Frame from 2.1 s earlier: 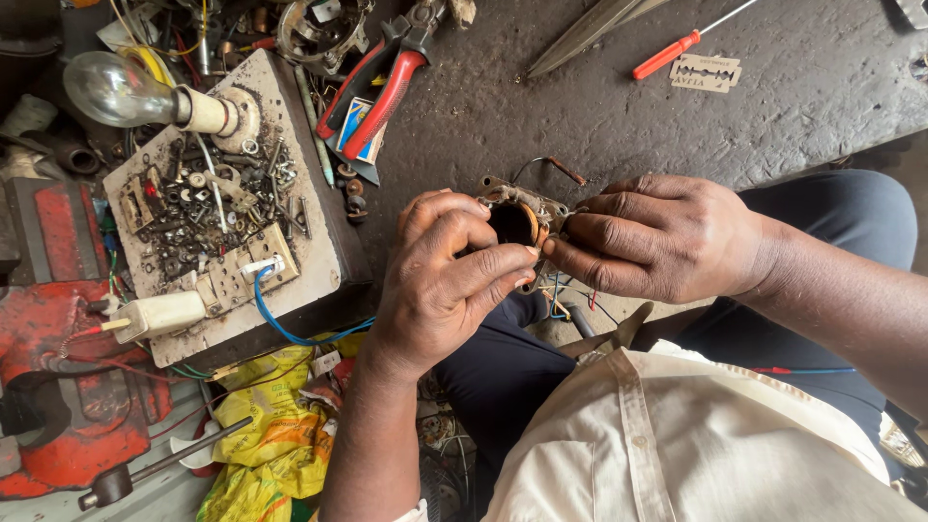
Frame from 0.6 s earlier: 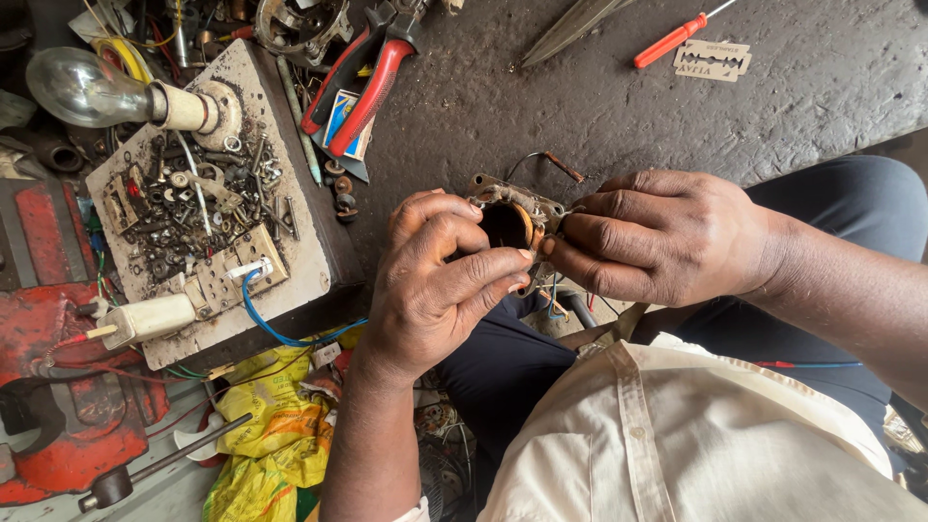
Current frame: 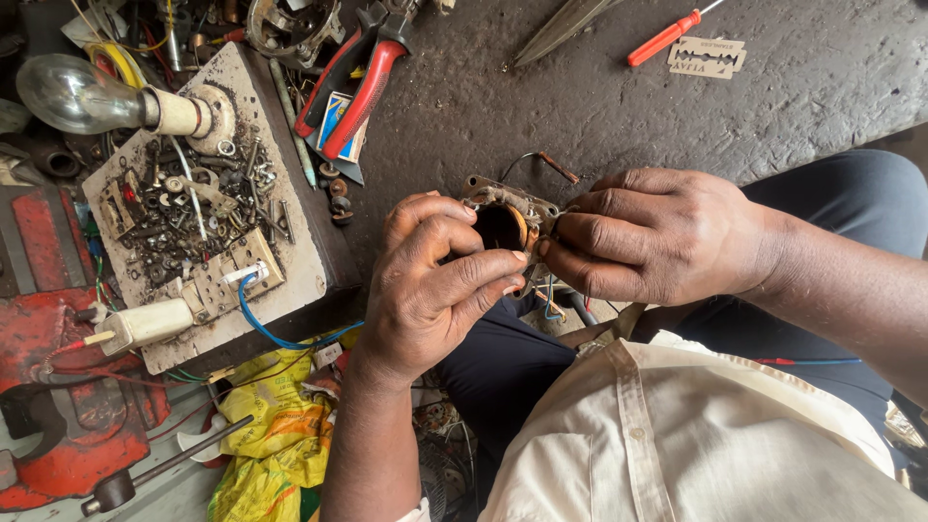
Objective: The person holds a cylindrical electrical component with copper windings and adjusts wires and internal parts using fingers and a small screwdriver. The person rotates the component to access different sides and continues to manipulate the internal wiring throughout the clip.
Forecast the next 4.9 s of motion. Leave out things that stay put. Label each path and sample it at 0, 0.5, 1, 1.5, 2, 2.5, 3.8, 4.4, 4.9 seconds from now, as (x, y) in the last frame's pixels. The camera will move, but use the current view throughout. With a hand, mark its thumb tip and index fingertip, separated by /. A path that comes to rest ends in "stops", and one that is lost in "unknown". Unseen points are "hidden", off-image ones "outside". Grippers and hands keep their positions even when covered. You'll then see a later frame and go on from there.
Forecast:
motor stator with copper windings: (508, 226) (507, 227) (509, 233) (522, 233) (530, 230) (504, 226) (502, 227) (502, 226) (496, 232)
left hand: (523, 288)/(521, 256) (524, 290)/(519, 259) (524, 288)/(519, 259) (524, 289)/(525, 257) (528, 285)/(528, 254) (532, 309)/(455, 210) (536, 293)/(453, 197) (539, 289)/(446, 186) (529, 302)/(442, 195)
right hand: (584, 256)/(543, 250) (591, 267)/(546, 256) (601, 267)/(573, 249) (615, 319)/(604, 293) (571, 320)/(576, 300) (558, 284)/(545, 248) (539, 257)/(579, 201) (593, 260)/(620, 218) (539, 254)/(565, 199)

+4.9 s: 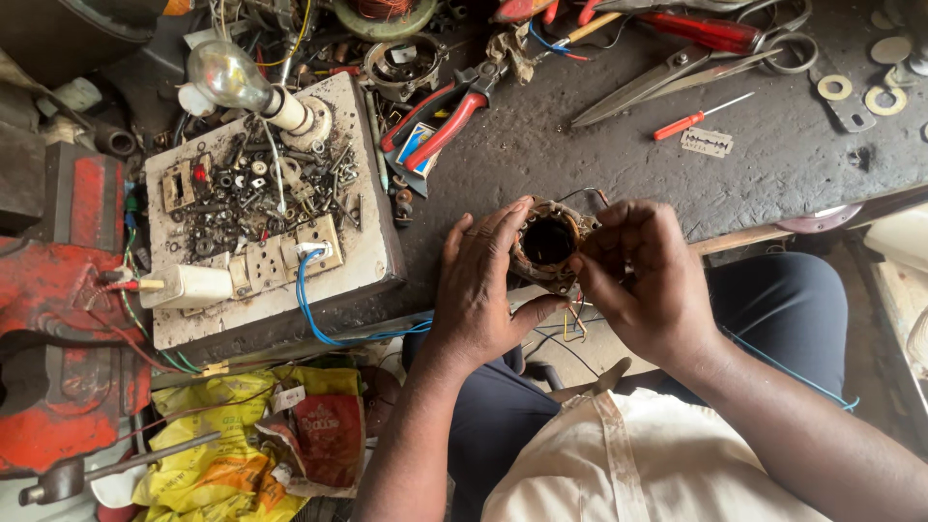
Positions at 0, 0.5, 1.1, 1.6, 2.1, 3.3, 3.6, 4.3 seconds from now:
motor stator with copper windings: (550, 244) (549, 245) (549, 246) (541, 255) stops
left hand: (569, 306)/(519, 204) (569, 306)/(516, 207) (568, 308)/(516, 207) (560, 312)/(512, 215) (554, 320)/(523, 211) (556, 286)/(546, 283) (556, 281)/(546, 281) (563, 276)/(557, 283)
right hand: (580, 268)/(607, 224) (590, 289)/(610, 252) (595, 306)/(600, 265) (581, 329)/(584, 311) (603, 344)/(607, 311) (619, 342)/(616, 318) (613, 347)/(610, 323) (613, 354)/(608, 331)

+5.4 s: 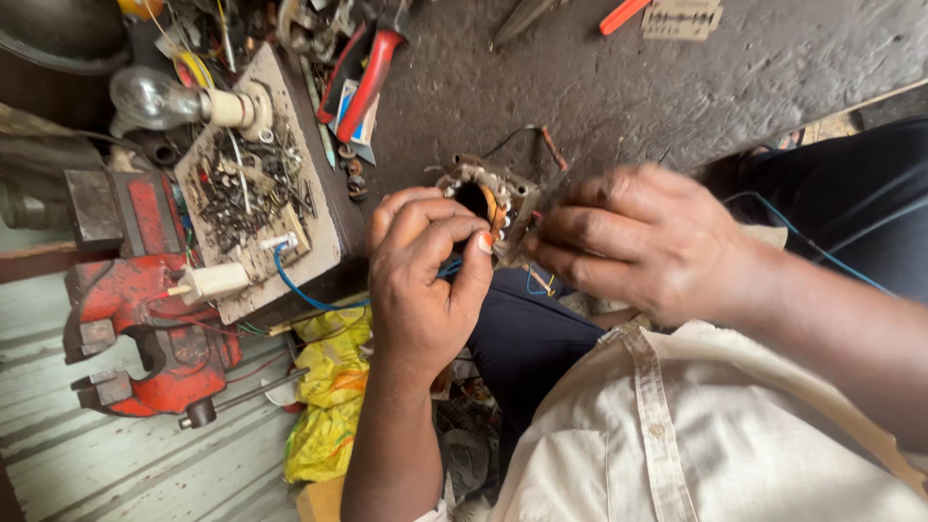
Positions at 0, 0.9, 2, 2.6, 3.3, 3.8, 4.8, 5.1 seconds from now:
motor stator with copper windings: (484, 206) (457, 205) (461, 201) (465, 198) (462, 200) (461, 203) (484, 195) (489, 192)
left hand: (481, 239)/(479, 228) (470, 235)/(467, 225) (476, 236)/(471, 226) (481, 241)/(472, 228) (480, 238)/(471, 226) (477, 239)/(471, 228) (491, 232)/(471, 189) (491, 230)/(476, 194)
right hand: (570, 270)/(529, 248) (525, 236)/(486, 225) (524, 221)/(493, 221) (527, 222)/(498, 225) (543, 242)/(496, 233) (539, 231)/(516, 225) (566, 240)/(539, 221) (571, 238)/(543, 222)

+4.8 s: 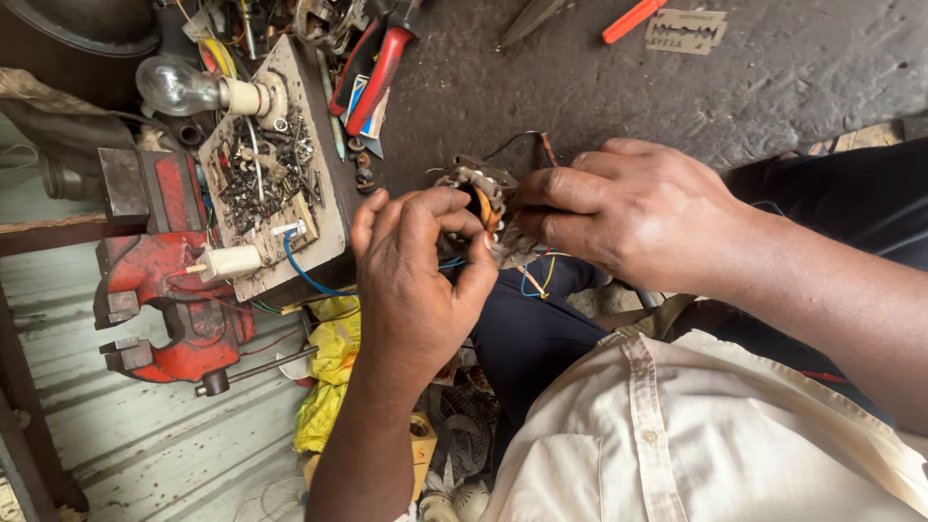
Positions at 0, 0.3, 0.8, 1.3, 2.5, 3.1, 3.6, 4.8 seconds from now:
motor stator with copper windings: (477, 202) (482, 199) (482, 199) (480, 202) (462, 210) (468, 213) (470, 211) (465, 219)
left hand: (483, 236)/(463, 196) (484, 235)/(468, 201) (487, 233)/(471, 226) (487, 231)/(472, 231) (466, 239)/(443, 239) (478, 256)/(456, 231) (482, 255)/(472, 237) (496, 276)/(490, 246)
right hand: (555, 248)/(530, 229) (561, 246)/(535, 230) (564, 249)/(537, 229) (568, 249)/(537, 229) (559, 250)/(529, 230) (554, 243)/(521, 227) (554, 245)/(524, 229) (545, 220)/(523, 203)

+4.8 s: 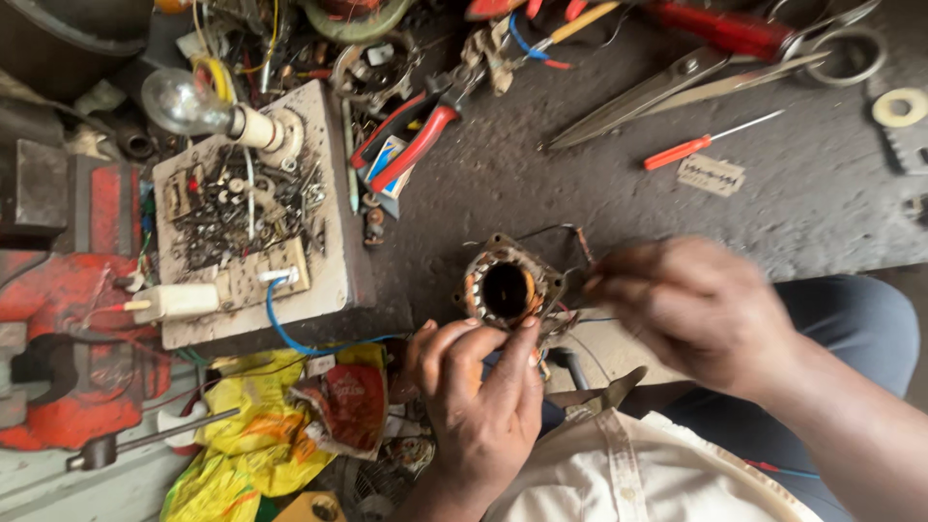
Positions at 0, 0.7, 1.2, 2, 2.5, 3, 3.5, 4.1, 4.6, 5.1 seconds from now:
small red-handled screwdriver: (706, 141) (693, 272) (622, 293) (620, 298) (624, 300) (626, 300) (626, 303) (627, 305) (626, 305) (630, 325)
left hand: (535, 352)/(535, 321) (512, 355)/(468, 281) (527, 345)/(472, 267) stops
right hand: (609, 308)/(600, 290) (699, 293)/(723, 260) (640, 311)/(661, 272) (633, 316)/(663, 278) (637, 319)/(673, 286) (639, 314)/(674, 285) (640, 316)/(673, 289) (643, 320)/(676, 295) (641, 319)/(674, 295) (641, 338)/(673, 326)

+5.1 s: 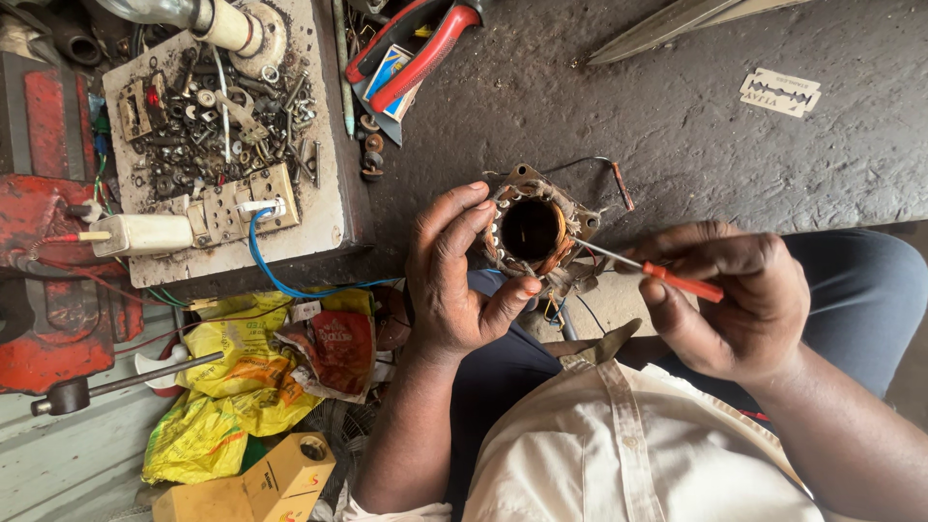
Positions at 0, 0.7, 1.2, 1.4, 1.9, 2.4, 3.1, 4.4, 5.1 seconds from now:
small red-handled screwdriver: (648, 270) (608, 273) (605, 273) (604, 274) (605, 277) (604, 276) (605, 275) (698, 229) (653, 160)
right hand: (659, 284)/(697, 271) (640, 284)/(628, 271) (630, 285)/(622, 271) (619, 284)/(614, 271) (608, 287)/(614, 276) (613, 285)/(615, 279) (610, 285)/(615, 279) (723, 257)/(744, 220) (665, 149)/(653, 75)

